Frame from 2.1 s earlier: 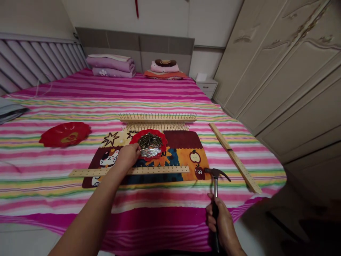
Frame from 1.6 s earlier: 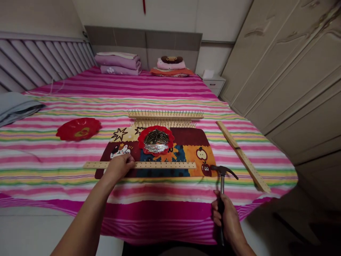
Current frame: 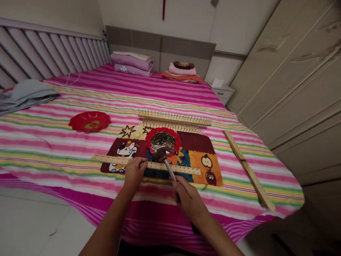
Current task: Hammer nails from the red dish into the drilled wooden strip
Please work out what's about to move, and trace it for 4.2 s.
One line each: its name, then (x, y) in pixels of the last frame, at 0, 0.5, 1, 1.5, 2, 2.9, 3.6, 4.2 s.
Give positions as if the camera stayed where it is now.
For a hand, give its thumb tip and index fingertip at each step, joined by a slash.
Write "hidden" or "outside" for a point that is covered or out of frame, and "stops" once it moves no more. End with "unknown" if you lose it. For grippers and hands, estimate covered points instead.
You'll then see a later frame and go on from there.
claw hammer with black grip: (172, 175) (168, 175) (227, 202) (226, 200) (227, 201) (226, 203) (224, 203) (156, 170)
small metal nail: hidden hidden hidden hidden (149, 147) (140, 158) (142, 162) (143, 161)
left hand: (146, 161)/(147, 163) (146, 162)/(146, 164) (150, 154)/(150, 151) (159, 147)/(159, 149) (153, 147)/(149, 143) (143, 158)/(139, 156) (143, 160)/(141, 161) (142, 161)/(141, 163)
right hand: (175, 181)/(168, 182) (173, 182)/(167, 181) (227, 200)/(219, 198) (226, 200)/(218, 198) (225, 201)/(218, 198) (223, 201)/(218, 199) (222, 202)/(216, 200) (159, 176)/(154, 176)

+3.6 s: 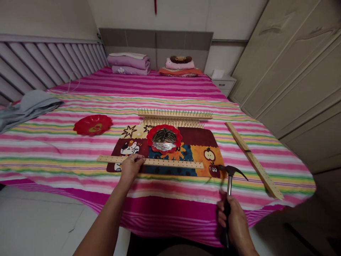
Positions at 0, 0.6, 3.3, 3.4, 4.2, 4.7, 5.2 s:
claw hammer with black grip: (229, 194) (157, 166) (215, 209) stops
drilled wooden strip: (150, 161) (150, 161) (150, 161) (150, 161) (150, 161) (189, 164) (189, 164)
small metal nail: hidden hidden (167, 140) (165, 140) (158, 148) (170, 153) (182, 158)
left hand: (145, 158)/(144, 159) (145, 158)/(144, 161) (171, 139)/(166, 139) (168, 139)/(164, 138) (159, 147)/(156, 145) (150, 168)/(151, 170) (184, 159)/(180, 159)
right hand: (226, 193)/(220, 192) (160, 171)/(156, 172) (221, 218)/(213, 213) unknown

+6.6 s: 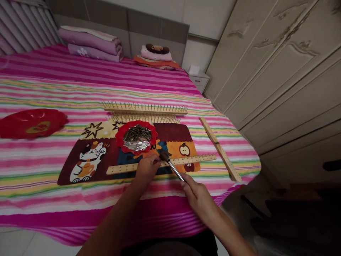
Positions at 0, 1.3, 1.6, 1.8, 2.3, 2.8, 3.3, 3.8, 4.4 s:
claw hammer with black grip: (177, 174) (187, 200) (186, 200) (187, 200) (187, 201) (187, 198) (175, 175) (186, 202) (187, 199)
small metal nail: hidden hidden hidden (143, 141) (155, 159) (157, 160) (156, 162) hidden hidden
left hand: (159, 162)/(161, 163) (145, 144)/(145, 148) (142, 144)/(142, 147) (146, 143)/(143, 141) (156, 159)/(155, 159) (156, 161)/(157, 161) (155, 162)/(156, 163) (141, 151)/(143, 149) (139, 144)/(138, 146)
right hand: (184, 182)/(178, 177) (190, 206)/(183, 205) (190, 206)/(183, 206) (190, 206)/(183, 206) (189, 206)/(184, 207) (190, 205)/(182, 201) (180, 183)/(173, 177) (190, 210)/(182, 204) (190, 205)/(185, 206)

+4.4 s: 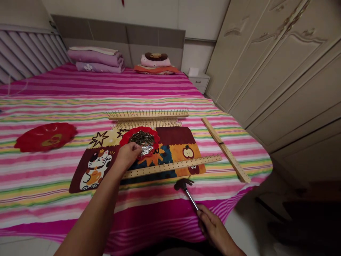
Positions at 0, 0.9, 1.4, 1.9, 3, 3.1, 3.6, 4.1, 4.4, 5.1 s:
claw hammer with black grip: (193, 203) (194, 207) (175, 175) (189, 204) (193, 206) (193, 206) (193, 206) (193, 206) (185, 202) (179, 192)
small metal nail: (141, 149) (155, 166) (156, 166) (153, 166) hidden hidden hidden hidden hidden hidden
small metal nail: hidden hidden hidden hidden (141, 154) (143, 158) (147, 165) (149, 166) stops
left hand: (142, 149)/(141, 151) (154, 166)/(154, 167) (154, 167)/(155, 167) (152, 166)/(153, 164) (140, 156)/(141, 153) (143, 161)/(143, 157) (150, 165)/(147, 163) (149, 166)/(148, 166) (149, 167)/(149, 168) (149, 168)/(150, 171)
right hand: (197, 209)/(192, 211) (196, 212)/(190, 210) (178, 184)/(172, 179) (195, 212)/(186, 203) (195, 211)/(191, 213) (195, 211)/(191, 213) (195, 211)/(192, 214) (195, 211)/(190, 212) (191, 211)/(183, 208) (183, 202)/(176, 196)

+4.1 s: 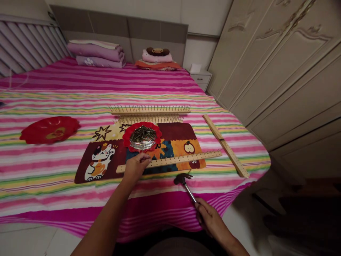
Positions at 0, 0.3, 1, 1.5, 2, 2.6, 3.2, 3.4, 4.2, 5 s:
claw hammer with black grip: (193, 198) (186, 194) (180, 184) (193, 196) (193, 197) (194, 197) (183, 189) (167, 171) (193, 199) (192, 198)
small metal nail: hidden hidden hidden hidden (142, 147) (144, 160) (146, 162) (145, 163) hidden hidden
left hand: (152, 159)/(150, 159) (151, 161)/(152, 162) (151, 162)/(152, 164) (142, 147)/(140, 149) (144, 148)/(140, 149) (146, 160)/(143, 160) (145, 163)/(146, 163) (145, 163)/(146, 164) (140, 155)/(142, 153) (138, 144)/(139, 144)
right hand: (195, 203)/(190, 203) (191, 201)/(183, 199) (185, 192)/(177, 187) (196, 201)/(190, 203) (196, 201)/(191, 202) (195, 201)/(192, 203) (186, 197)/(179, 194) (171, 179)/(165, 174) (195, 203)/(190, 206) (194, 201)/(191, 205)

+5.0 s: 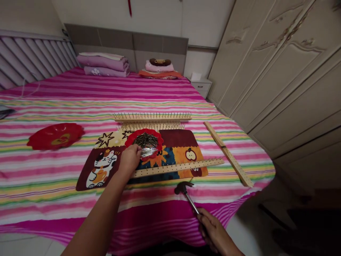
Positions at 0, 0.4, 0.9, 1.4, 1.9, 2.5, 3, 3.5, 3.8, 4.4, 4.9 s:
claw hammer with black grip: (194, 208) (194, 208) (194, 209) (168, 189) (173, 194) (192, 208) (192, 209) (192, 209) (192, 209) (191, 211) (158, 182)
small metal nail: hidden hidden hidden hidden hidden hidden (138, 157) (132, 169) (133, 169) (135, 170) (136, 172)
left hand: (140, 151)/(141, 151) (139, 167)/(137, 166) (141, 170)/(141, 170) (141, 171)/(142, 171) (141, 172)/(142, 171) (140, 153)/(142, 155) (135, 158)/(137, 155) (135, 168)/(134, 168) (135, 167)/(134, 168) (137, 170)/(136, 169) (135, 172)/(136, 174)
right hand: (196, 211)/(194, 216) (197, 213)/(193, 213) (196, 213)/(193, 214) (172, 198)/(166, 196) (178, 204)/(171, 199) (194, 212)/(191, 214) (195, 212)/(191, 216) (194, 213)/(191, 215) (194, 213)/(190, 215) (192, 215)/(188, 217) (161, 190)/(156, 189)

